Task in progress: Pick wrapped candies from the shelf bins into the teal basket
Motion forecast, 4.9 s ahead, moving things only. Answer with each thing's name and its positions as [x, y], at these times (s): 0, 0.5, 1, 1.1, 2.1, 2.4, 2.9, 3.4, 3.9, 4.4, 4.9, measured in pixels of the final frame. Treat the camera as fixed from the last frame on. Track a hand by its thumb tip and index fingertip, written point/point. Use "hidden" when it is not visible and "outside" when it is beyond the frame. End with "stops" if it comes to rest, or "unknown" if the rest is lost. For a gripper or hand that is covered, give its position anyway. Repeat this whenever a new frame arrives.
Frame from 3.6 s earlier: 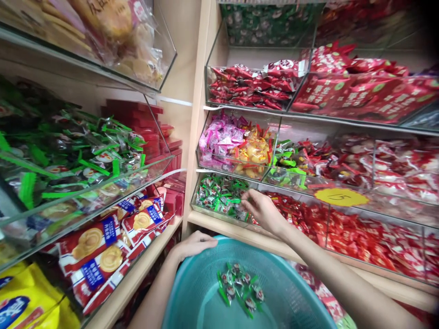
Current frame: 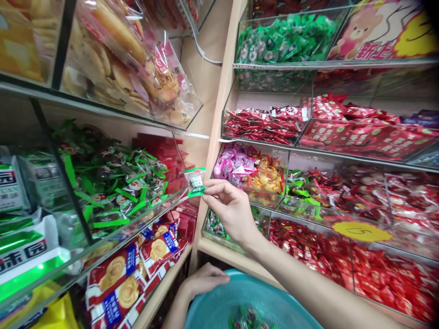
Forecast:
teal plastic basket: [247, 309] [257, 321] outside outside outside outside outside outside outside outside outside
green and white wrapped candy: [195, 182] [178, 175] [173, 186] stops
green-ended clear wrapped candy: hidden hidden hidden hidden [259, 255] [278, 313] hidden hidden hidden hidden hidden
green-ended clear wrapped candy: hidden hidden hidden hidden hidden hidden hidden hidden [248, 265] [238, 276] outside
left hand: [228, 279]/[222, 292] [228, 279]/[231, 286] [231, 278]/[233, 283] [232, 279]/[233, 280] [235, 278]/[237, 280] [235, 279]/[236, 283] [236, 279]/[237, 279] [234, 279]/[235, 278] [236, 283]/[239, 279] [239, 293]/[243, 289] [239, 286]/[242, 280]
right hand: [205, 197]/[207, 195] [184, 181]/[187, 181] [196, 182]/[189, 183] [220, 204]/[216, 208] [262, 266]/[255, 241] outside/[278, 305] [272, 287]/[272, 290] [255, 228]/[252, 230] [255, 255]/[255, 263] [241, 274]/[242, 277] outside

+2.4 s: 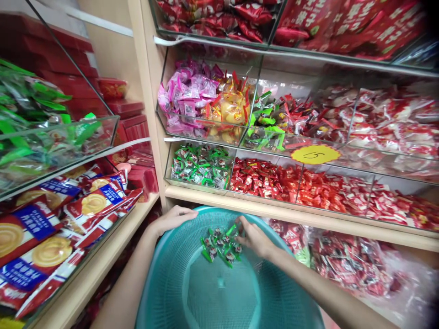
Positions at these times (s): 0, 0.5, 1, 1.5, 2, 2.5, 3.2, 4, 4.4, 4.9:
teal plastic basket: [226, 277] [225, 264] [225, 261] [221, 269] [222, 279] [225, 277] [224, 269] [222, 261] [221, 261] [222, 252]
green and white wrapped candy: hidden hidden hidden hidden hidden hidden hidden [226, 188] [231, 197] [203, 217]
green-ended clear wrapped candy: hidden hidden hidden [206, 203] [198, 213] [227, 248] hidden hidden hidden hidden
left hand: [196, 216]/[200, 218] [197, 215]/[201, 215] [196, 216]/[199, 214] [196, 219]/[201, 214] [199, 225]/[204, 221] [199, 220]/[204, 214] [197, 219]/[201, 213] [196, 219]/[200, 214] [196, 218]/[200, 213] [195, 214]/[200, 216]
right hand: [237, 238]/[235, 224] [229, 214]/[229, 216] [216, 170]/[215, 173] [212, 194]/[213, 200] [199, 211]/[202, 213] [230, 242]/[231, 245] [218, 190]/[218, 191] [226, 187]/[226, 181] [236, 193]/[225, 197] [207, 211]/[201, 214]

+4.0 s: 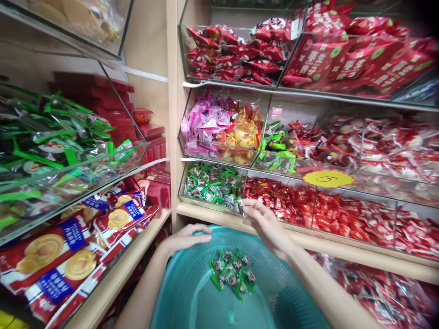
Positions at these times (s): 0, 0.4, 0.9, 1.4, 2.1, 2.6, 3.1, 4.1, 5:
teal plastic basket: [237, 289] [235, 289] [237, 279] [235, 277] [234, 281] [229, 266] [233, 275] [237, 307] [233, 281]
green and white wrapped candy: [123, 151] [123, 151] [123, 151] [123, 151] [123, 151] [123, 151] [165, 182] [223, 226] hidden
green and white wrapped candy: [241, 208] [246, 218] [217, 237] [210, 243] [213, 242] [212, 243] [211, 242] [213, 227] [207, 223]
left hand: [209, 238]/[212, 233] [209, 237]/[212, 232] [209, 233]/[213, 235] [206, 231]/[213, 234] [207, 239]/[208, 242] [207, 240]/[209, 241] [205, 240]/[207, 243] [211, 224]/[210, 227] [207, 218]/[210, 214]
right hand: [242, 207]/[240, 201] [252, 214]/[240, 218] [220, 230]/[214, 234] [214, 236]/[211, 240] [216, 239]/[210, 243] [128, 142]/[131, 132] [99, 136]/[106, 132] [220, 230]/[222, 216] [219, 194]/[216, 188]

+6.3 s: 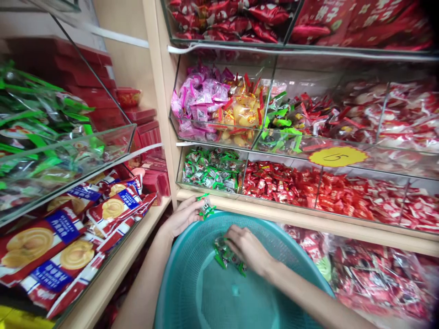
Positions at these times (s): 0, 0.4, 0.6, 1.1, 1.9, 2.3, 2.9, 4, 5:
teal plastic basket: [241, 281] [241, 277] [242, 277] [244, 283] [244, 287] [244, 287] [243, 287] [246, 293] [240, 274]
green and white wrapped candy: [205, 207] [207, 210] [208, 212] [214, 215] [212, 214] stops
green and white wrapped candy: hidden hidden hidden [214, 232] [214, 231] [215, 233] [209, 252] hidden hidden
left hand: [205, 203]/[208, 198] [207, 206]/[209, 200] [210, 210]/[210, 203] [217, 224]/[215, 213] [214, 209]/[215, 214] [213, 206]/[213, 211] [210, 204]/[210, 210] stops
right hand: [227, 240]/[227, 244] [214, 271]/[215, 270] [211, 261]/[210, 256] [219, 233]/[221, 220] [220, 237]/[221, 232] [220, 239]/[220, 234] [214, 256]/[215, 253] [238, 255]/[226, 260] [222, 251]/[214, 245]

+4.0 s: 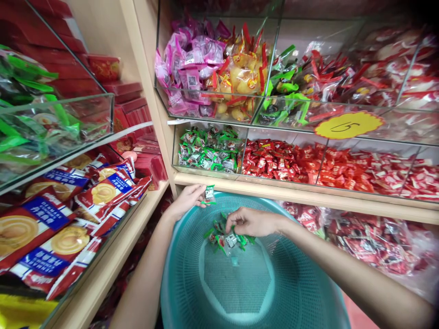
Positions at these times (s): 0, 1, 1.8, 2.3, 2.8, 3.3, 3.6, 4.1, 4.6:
teal plastic basket: [246, 265] [239, 249] [238, 248] [239, 250] [239, 256] [238, 248] [238, 241] [239, 234] [235, 247]
green and white wrapped candy: [209, 194] [208, 194] [206, 192] [206, 193] [199, 186] stops
left hand: [209, 186]/[210, 192] [207, 186]/[207, 192] [205, 184]/[207, 190] [206, 184]/[207, 191] [198, 178]/[201, 184] stops
right hand: [237, 232]/[226, 237] [222, 230]/[214, 225] [225, 145]/[224, 142] [227, 142]/[223, 137] [224, 224]/[208, 203] [221, 228]/[203, 214] [221, 174]/[211, 170] [217, 141]/[209, 128] [233, 188]/[225, 186]

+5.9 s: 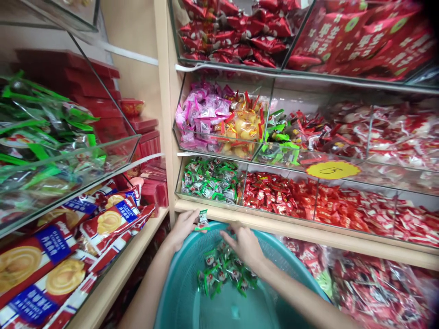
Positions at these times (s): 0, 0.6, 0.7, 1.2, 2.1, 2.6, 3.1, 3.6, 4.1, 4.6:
teal plastic basket: [239, 287] [239, 277] [239, 276] [242, 301] [239, 285] [238, 273] [240, 286] [242, 301] [240, 294] [238, 276]
green-ended clear wrapped candy: hidden hidden hidden hidden hidden hidden [224, 194] [240, 241] [253, 247] hidden
right hand: [223, 232]/[226, 233] [210, 177]/[208, 179] [212, 174]/[210, 178] [245, 240]/[240, 241] [229, 242]/[234, 242] [194, 181]/[195, 181] [231, 196]/[231, 199] [256, 257]/[247, 256] [259, 251]/[257, 257] [213, 188]/[214, 186]

